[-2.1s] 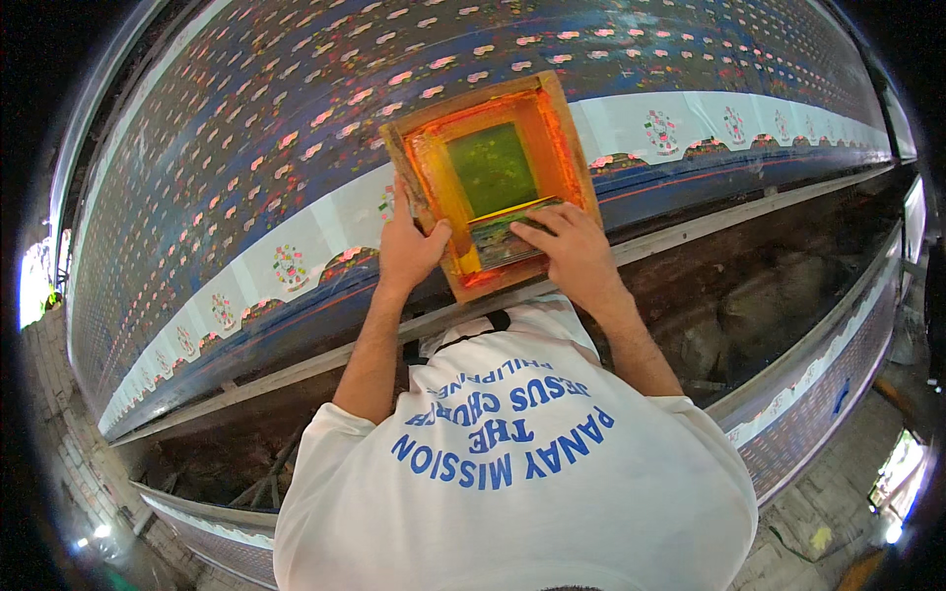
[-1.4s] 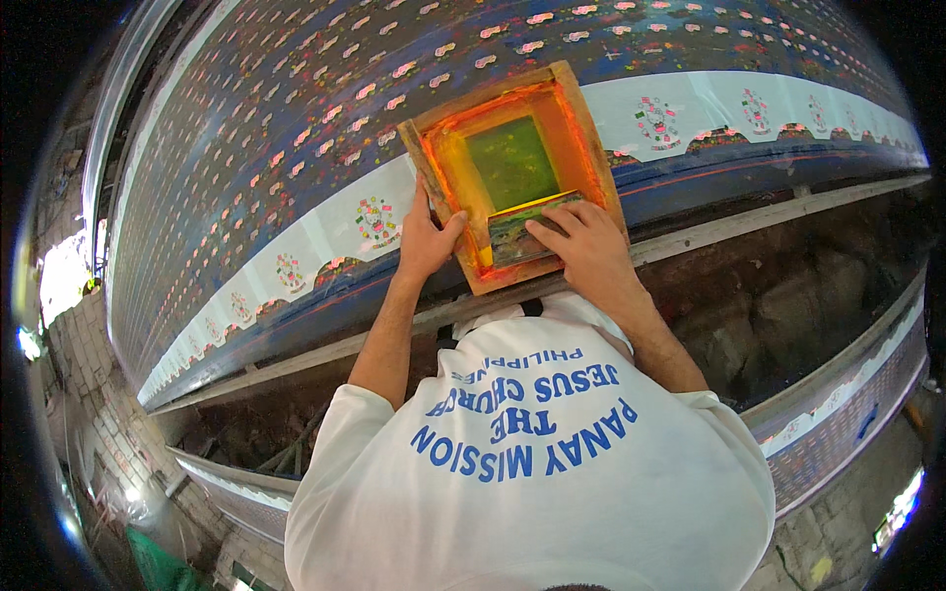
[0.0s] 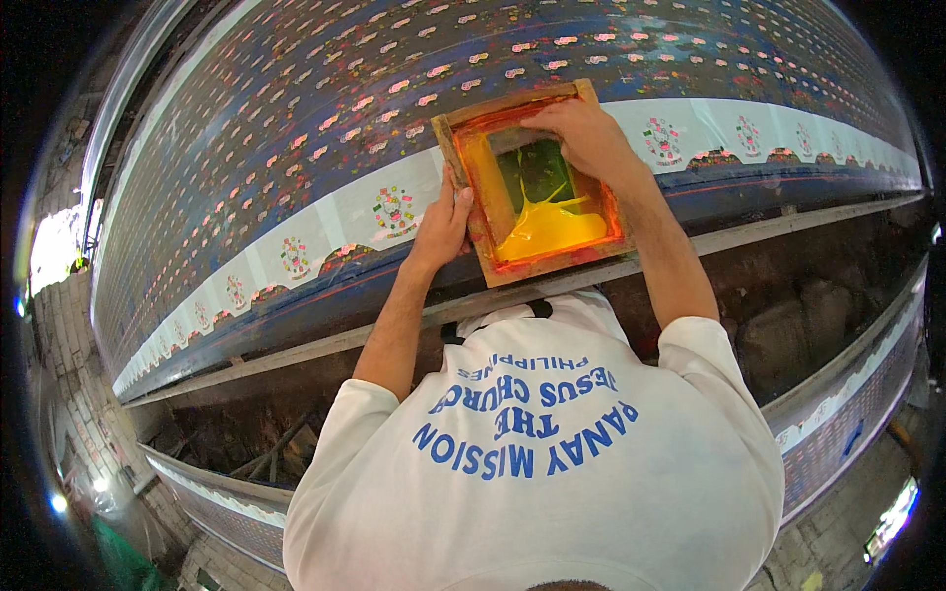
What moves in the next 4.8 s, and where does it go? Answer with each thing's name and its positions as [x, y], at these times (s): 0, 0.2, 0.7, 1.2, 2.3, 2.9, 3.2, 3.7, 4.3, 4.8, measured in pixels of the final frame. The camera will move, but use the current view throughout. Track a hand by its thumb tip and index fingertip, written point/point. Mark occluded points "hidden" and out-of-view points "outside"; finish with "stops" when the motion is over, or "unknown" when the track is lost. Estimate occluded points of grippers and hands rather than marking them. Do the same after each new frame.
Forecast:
wooden screen printing frame: [537, 180] [537, 181] [538, 179] [632, 155] [648, 154] [660, 156] [666, 156] [661, 157] [712, 142] [735, 146]
small ink-stained squeegee: [529, 136] [532, 146] [559, 226] [656, 203] [650, 116] [676, 197] [663, 110] [676, 200] [727, 185] [752, 185]
left hand: [469, 188]/[443, 161] [469, 191]/[441, 163] [487, 206]/[440, 165] [578, 182]/[531, 129] [607, 175]/[566, 123] [616, 180]/[570, 128] [624, 180]/[575, 128] [619, 180]/[571, 130] [668, 166]/[630, 108] [697, 164]/[664, 116]
right hand: [562, 139]/[530, 122] [570, 148]/[538, 137] [589, 244]/[563, 218] [683, 221]/[663, 196] [673, 122]/[651, 104] [710, 203]/[683, 185] [690, 120]/[667, 100] [710, 215]/[682, 190] [749, 200]/[732, 177] [764, 203]/[754, 179]

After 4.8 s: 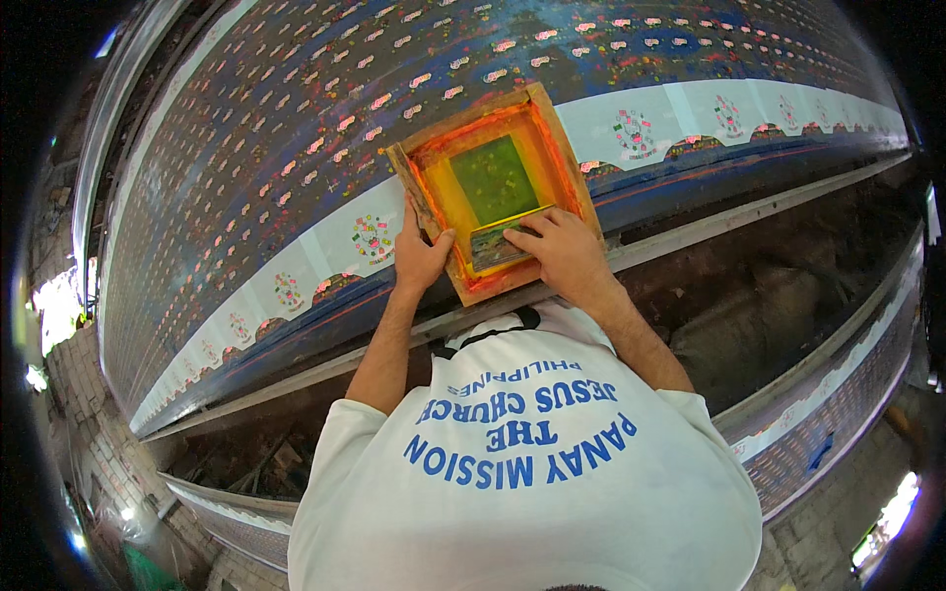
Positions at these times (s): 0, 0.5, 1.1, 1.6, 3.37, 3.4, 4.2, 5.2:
wooden screen printing frame: [495, 191] [500, 191] [505, 194] [501, 194] [626, 152] stops
small ink-stained squeegee: [510, 239] [515, 239] [485, 150] [515, 237] [651, 200] [651, 200] [654, 192] [654, 190]
left hand: [449, 230]/[403, 190] [454, 230]/[413, 192] [462, 229]/[414, 191] [459, 230]/[414, 192] [578, 187]/[532, 144] [578, 188]/[531, 146] [590, 183]/[537, 141] [591, 185]/[537, 146]
right hand: [538, 255]/[511, 232] [544, 254]/[517, 233] [516, 147]/[481, 136] [555, 242]/[517, 229] [672, 223]/[651, 193] [672, 223]/[652, 195] [683, 204]/[652, 183] [685, 201]/[656, 180]

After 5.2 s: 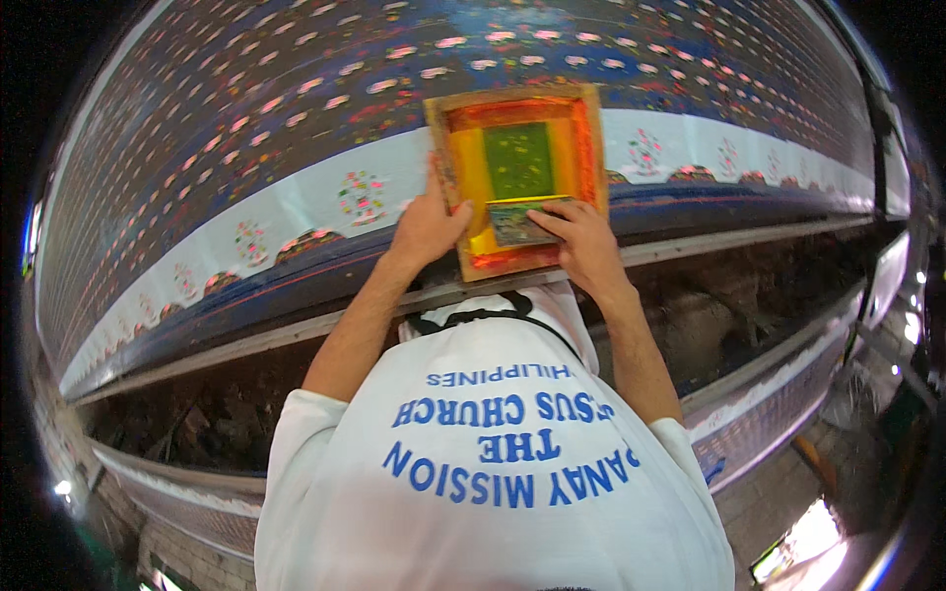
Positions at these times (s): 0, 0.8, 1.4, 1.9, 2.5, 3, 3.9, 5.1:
wooden screen printing frame: [517, 176] [622, 162] [629, 163] [626, 168] [629, 168] [636, 166] [714, 166] [708, 167]
small ink-stained squeegee: [531, 222] [635, 205] [648, 209] [639, 129] [639, 151] [641, 210] [721, 205] [718, 172]
left hand: [467, 206]/[422, 156] [563, 186]/[527, 129] [572, 184]/[541, 134] [583, 185]/[549, 130] [586, 188]/[551, 133] [592, 184]/[550, 137] [676, 184]/[657, 129] [682, 184]/[656, 133]
right hand: [563, 237]/[534, 212] [659, 225]/[641, 198] [662, 230]/[649, 204] [669, 143]/[643, 119] [667, 164]/[645, 142] [665, 229]/[645, 204] [730, 225]/[726, 200] [737, 182]/[722, 165]

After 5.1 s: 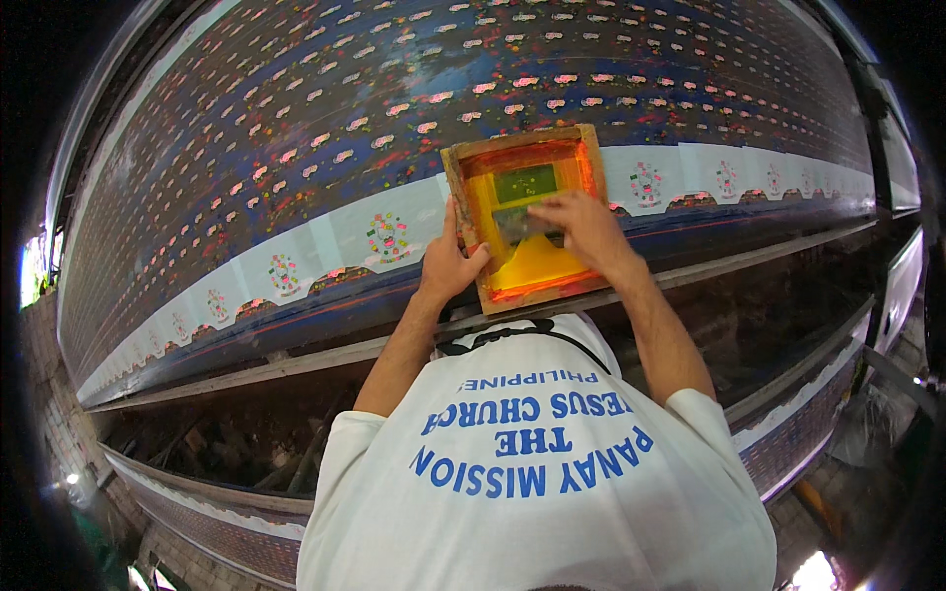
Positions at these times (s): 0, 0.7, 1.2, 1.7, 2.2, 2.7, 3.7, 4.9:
wooden screen printing frame: [528, 216] [530, 216] [529, 214] [608, 197] [635, 194] [627, 197] [634, 197] [714, 187]
small ink-stained squeegee: [529, 220] [526, 190] [539, 260] [615, 242] [644, 240] [641, 211] [635, 163] [725, 219]
left hand: [484, 248]/[444, 197] [484, 236]/[442, 197] [481, 237]/[438, 191] [556, 221]/[518, 164] [591, 213]/[565, 159] [589, 216]/[558, 167] [595, 215]/[560, 162] [679, 204]/[657, 156]
right hand: [567, 226]/[535, 209] [566, 195]/[531, 179] [572, 271]/[542, 251] [644, 257]/[620, 234] [663, 256]/[646, 234] [668, 215]/[644, 197] [660, 172]/[637, 153] [735, 237]/[727, 214]

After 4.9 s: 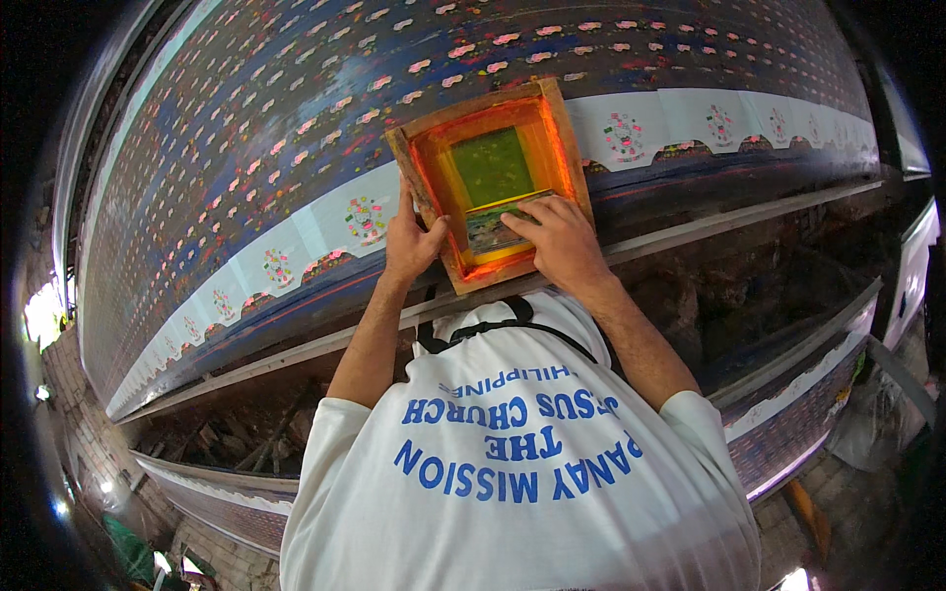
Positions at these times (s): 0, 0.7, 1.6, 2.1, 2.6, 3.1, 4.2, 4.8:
wooden screen printing frame: [492, 182] [497, 181] [507, 183] [502, 181] [586, 154] [614, 149] stops
small ink-stained squeegee: [507, 223] [495, 172] [487, 143] [516, 225] [598, 200] [629, 195] [635, 195] [624, 158]
left hand: [443, 217]/[403, 170] [452, 213]/[417, 166] [459, 211]/[416, 163] [459, 210]/[413, 164] [530, 185]/[486, 128] [561, 172]/[524, 123] [567, 179]/[523, 129] [569, 179]/[525, 127]
right hand: [533, 242]/[508, 216] [525, 176]/[497, 163] [529, 140]/[490, 129] [551, 239]/[518, 216] [630, 214]/[604, 190] [649, 213]/[630, 187] [659, 202]/[634, 184] [653, 167]/[626, 147]

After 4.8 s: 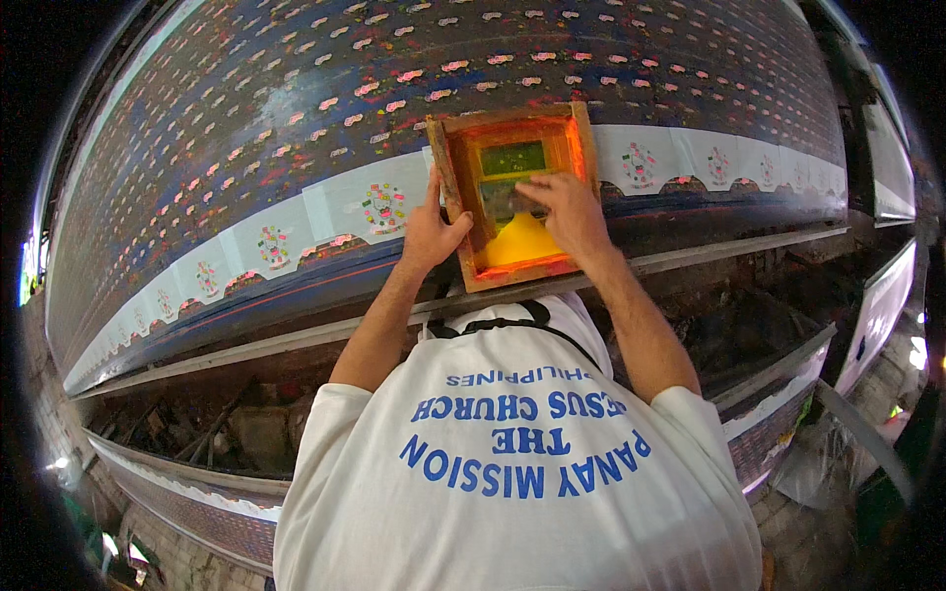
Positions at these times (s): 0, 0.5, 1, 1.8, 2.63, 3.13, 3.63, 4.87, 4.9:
wooden screen printing frame: [516, 195] [512, 186] [625, 174] [618, 176] [629, 180] [631, 179] [661, 170] [702, 181] [704, 181]
small ink-stained squeegee: [519, 198] [523, 225] [637, 215] [638, 197] [638, 163] [644, 222] [674, 215] [716, 170] [716, 163]
left hand: [465, 216]/[427, 163] [457, 214]/[422, 164] [576, 195]/[541, 135] [577, 194]/[547, 144] [587, 195]/[554, 139] [586, 196]/[552, 140] [618, 192]/[591, 134] [677, 191]/[651, 144] [677, 191]/[652, 143]
right hand: [550, 209]/[522, 187] [551, 240]/[527, 216] [653, 234]/[638, 209] [665, 207]/[641, 189] [668, 172]/[642, 153] [667, 234]/[647, 211] [693, 230]/[677, 205] [733, 182]/[720, 163] [732, 174]/[719, 154]

